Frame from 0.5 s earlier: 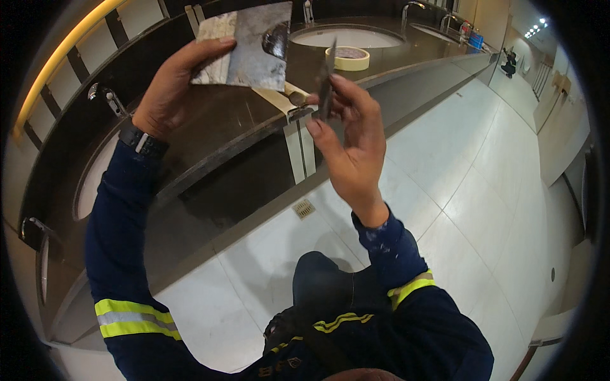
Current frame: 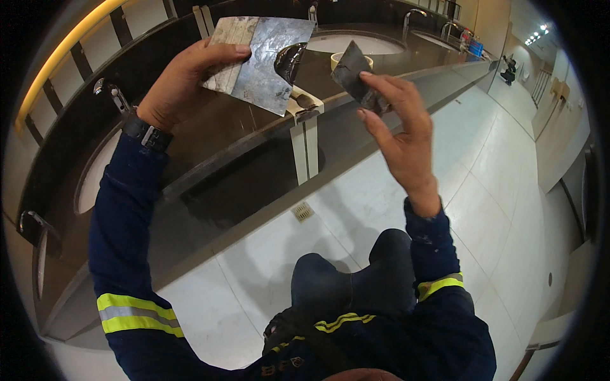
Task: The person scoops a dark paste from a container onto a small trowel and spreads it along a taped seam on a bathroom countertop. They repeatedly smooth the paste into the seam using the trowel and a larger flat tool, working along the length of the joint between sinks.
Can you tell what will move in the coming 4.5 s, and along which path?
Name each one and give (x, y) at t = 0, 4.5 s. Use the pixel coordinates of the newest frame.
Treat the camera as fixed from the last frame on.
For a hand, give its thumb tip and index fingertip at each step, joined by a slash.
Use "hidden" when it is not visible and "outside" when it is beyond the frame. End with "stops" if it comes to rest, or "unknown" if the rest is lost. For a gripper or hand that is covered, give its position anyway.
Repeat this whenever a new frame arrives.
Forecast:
small metal scraper blade: (359, 78) (332, 152)
left hand: (237, 47)/(254, 47) (218, 62)/(222, 42)
right hand: (362, 114)/(364, 76) (329, 153)/(340, 145)

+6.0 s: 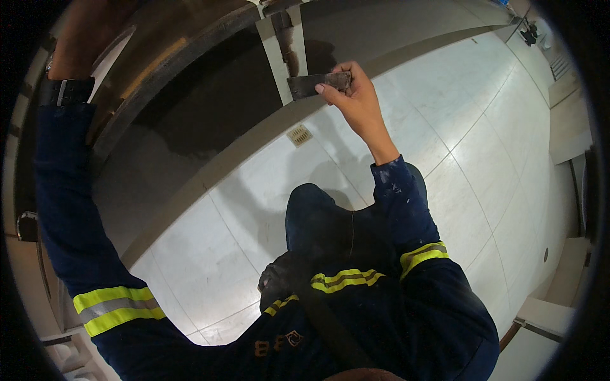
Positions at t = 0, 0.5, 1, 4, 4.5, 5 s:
small metal scraper blade: (317, 85) (330, 92) (324, 87) (303, 88) (308, 109) (323, 136)
right hand: (318, 86)/(331, 75) (328, 93)/(343, 86) (326, 88)/(340, 82) (299, 115)/(300, 87) (305, 132)/(303, 105) (325, 152)/(326, 125)

